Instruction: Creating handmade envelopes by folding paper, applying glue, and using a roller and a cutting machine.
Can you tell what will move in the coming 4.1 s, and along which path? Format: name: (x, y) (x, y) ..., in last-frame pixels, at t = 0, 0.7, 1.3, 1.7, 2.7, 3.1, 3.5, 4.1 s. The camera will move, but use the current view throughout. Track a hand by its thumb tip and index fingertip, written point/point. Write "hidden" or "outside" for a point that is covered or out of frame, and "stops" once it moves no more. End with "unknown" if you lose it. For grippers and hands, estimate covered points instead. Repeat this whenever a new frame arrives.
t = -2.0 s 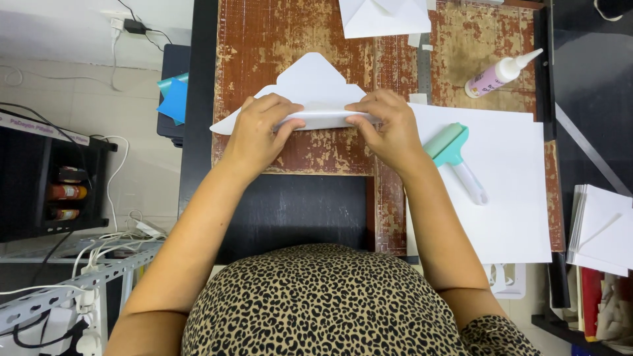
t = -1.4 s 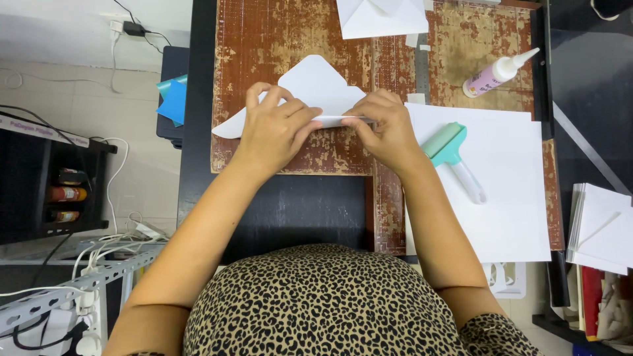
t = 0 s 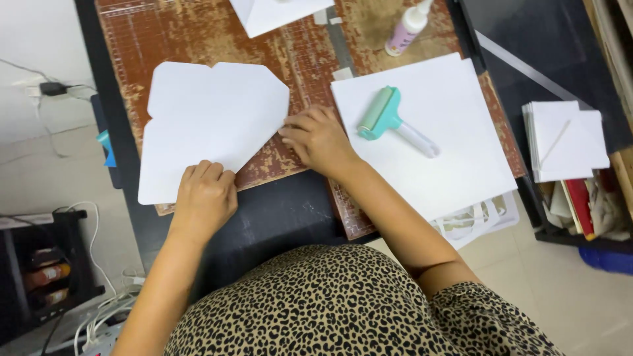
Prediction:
white die-cut envelope blank: (210, 124) (196, 113) (201, 115) (201, 115) (201, 115) (201, 115) (201, 122) (148, 84)
finished white envelope: (279, 8) (279, 8) (279, 8) (279, 8) (279, 8) (279, 8) (279, 8) outside
left hand: (227, 178)/(229, 183) (248, 135)/(257, 120) (267, 136)/(261, 109) (253, 140)/(249, 115) (250, 199)/(237, 177) (179, 255)/(153, 242) (223, 208)/(213, 168) (117, 178)/(118, 162)
right hand: (284, 138)/(281, 133) (459, 159)/(452, 153) (566, 157)/(554, 168) (468, 199)/(492, 195) (227, 214)/(219, 195) (206, 260)/(157, 225) (278, 188)/(254, 148) (306, 46)/(322, 8)

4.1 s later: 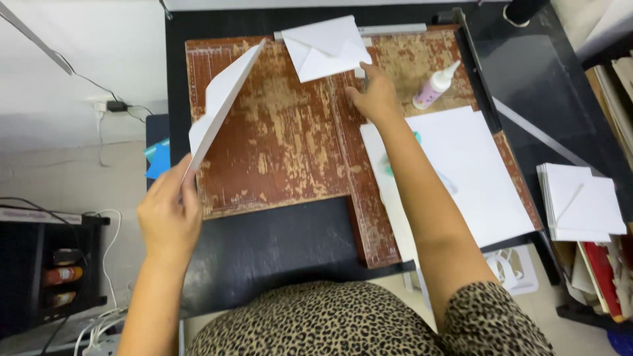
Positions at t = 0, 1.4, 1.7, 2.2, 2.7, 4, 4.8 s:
white die-cut envelope blank: (220, 104) (238, 131) (236, 133) (236, 133) (236, 133) (235, 136) (232, 131)
teal roller with white handle: (433, 170) (433, 170) (433, 170) (414, 170) (471, 164) (428, 166) (428, 166)
cream bone folder: hidden hidden hidden hidden hidden (330, 144) (278, 94)
stack of white paper sheets: (455, 183) (455, 183) (455, 183) (430, 181) (441, 178) stops
finished white envelope: (325, 48) (353, 76) stops
left hand: (187, 171)/(191, 158) (285, 199)/(273, 171) (331, 186)/(334, 155) (377, 145)/(367, 116) (416, 207)/(403, 183) (296, 136)/(294, 118) (274, 128)/(271, 104)

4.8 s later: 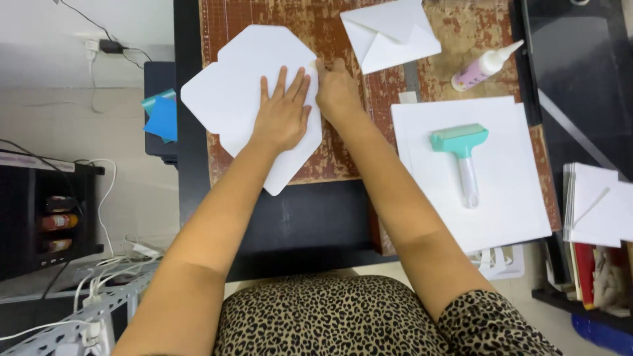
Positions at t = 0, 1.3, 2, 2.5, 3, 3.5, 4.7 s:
white die-cut envelope blank: (257, 101) (283, 124) (283, 131) (282, 126) (284, 120) (287, 120) (290, 117)
cream bone folder: (316, 67) (403, 162) stops
left hand: (310, 107)/(307, 77) (250, 186)/(237, 181) (265, 187)/(262, 185) (258, 164)/(250, 151) (270, 158)/(272, 146) (294, 153)/(292, 147) (296, 151)/(292, 149)
right hand: (321, 82)/(319, 61) (281, 181)/(262, 173) (306, 179)/(307, 176) (302, 175)/(304, 162) (303, 157)/(302, 153) (305, 151)/(304, 146) (304, 147)/(306, 150)

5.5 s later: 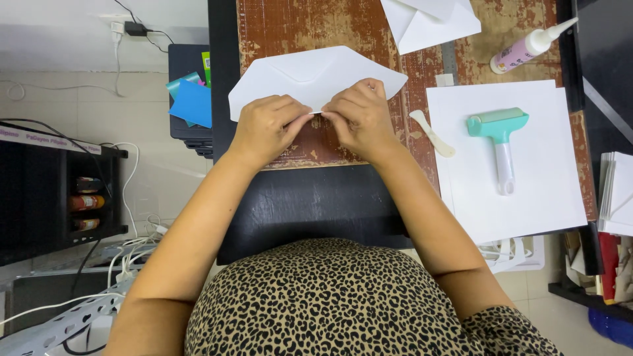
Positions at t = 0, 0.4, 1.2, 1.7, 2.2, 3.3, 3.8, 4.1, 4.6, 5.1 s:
white die-cut envelope blank: (315, 81) (304, 80) (285, 89) (298, 80) (298, 83) (306, 121) (301, 105) (309, 139) (316, 157) (324, 173)
cream bone folder: (432, 134) (432, 134) (421, 124) (352, 92) (350, 97) (438, 142) stops
left hand: (310, 112)/(309, 114) (296, 115)/(293, 118) (329, 136)/(321, 135) (342, 112)/(342, 82) (335, 108)/(341, 80) (275, 154)/(272, 159) (359, 139)/(347, 61) (357, 159)/(345, 92) (341, 158)/(344, 117) (354, 148)/(346, 135)
right hand: (322, 108)/(324, 111) (340, 102)/(340, 106) (426, 137)/(426, 123) (356, 119)/(352, 102) (356, 122)/(350, 104) (346, 143)/(338, 129) (352, 143)/(348, 119) (357, 139)/(348, 128) (354, 139)/(354, 137) (363, 134)/(374, 109)

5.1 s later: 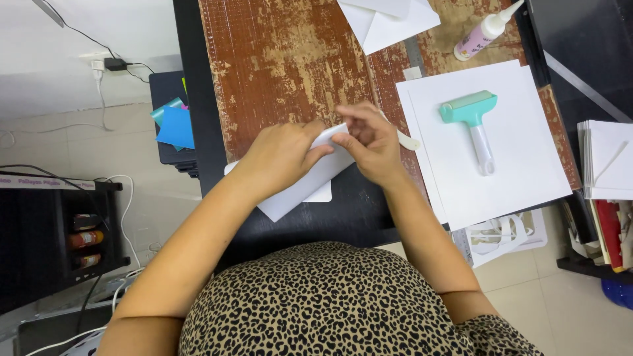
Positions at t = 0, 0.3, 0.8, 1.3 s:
white die-cut envelope blank: (302, 176) (304, 171) (307, 160) (308, 162)
left hand: (326, 149)/(318, 137) (328, 145)/(320, 142) (320, 133)/(316, 118) (322, 134)/(314, 123)
right hand: (334, 134)/(341, 109) (332, 135)/(333, 127) (341, 115)/(341, 105) (331, 118)/(334, 116)

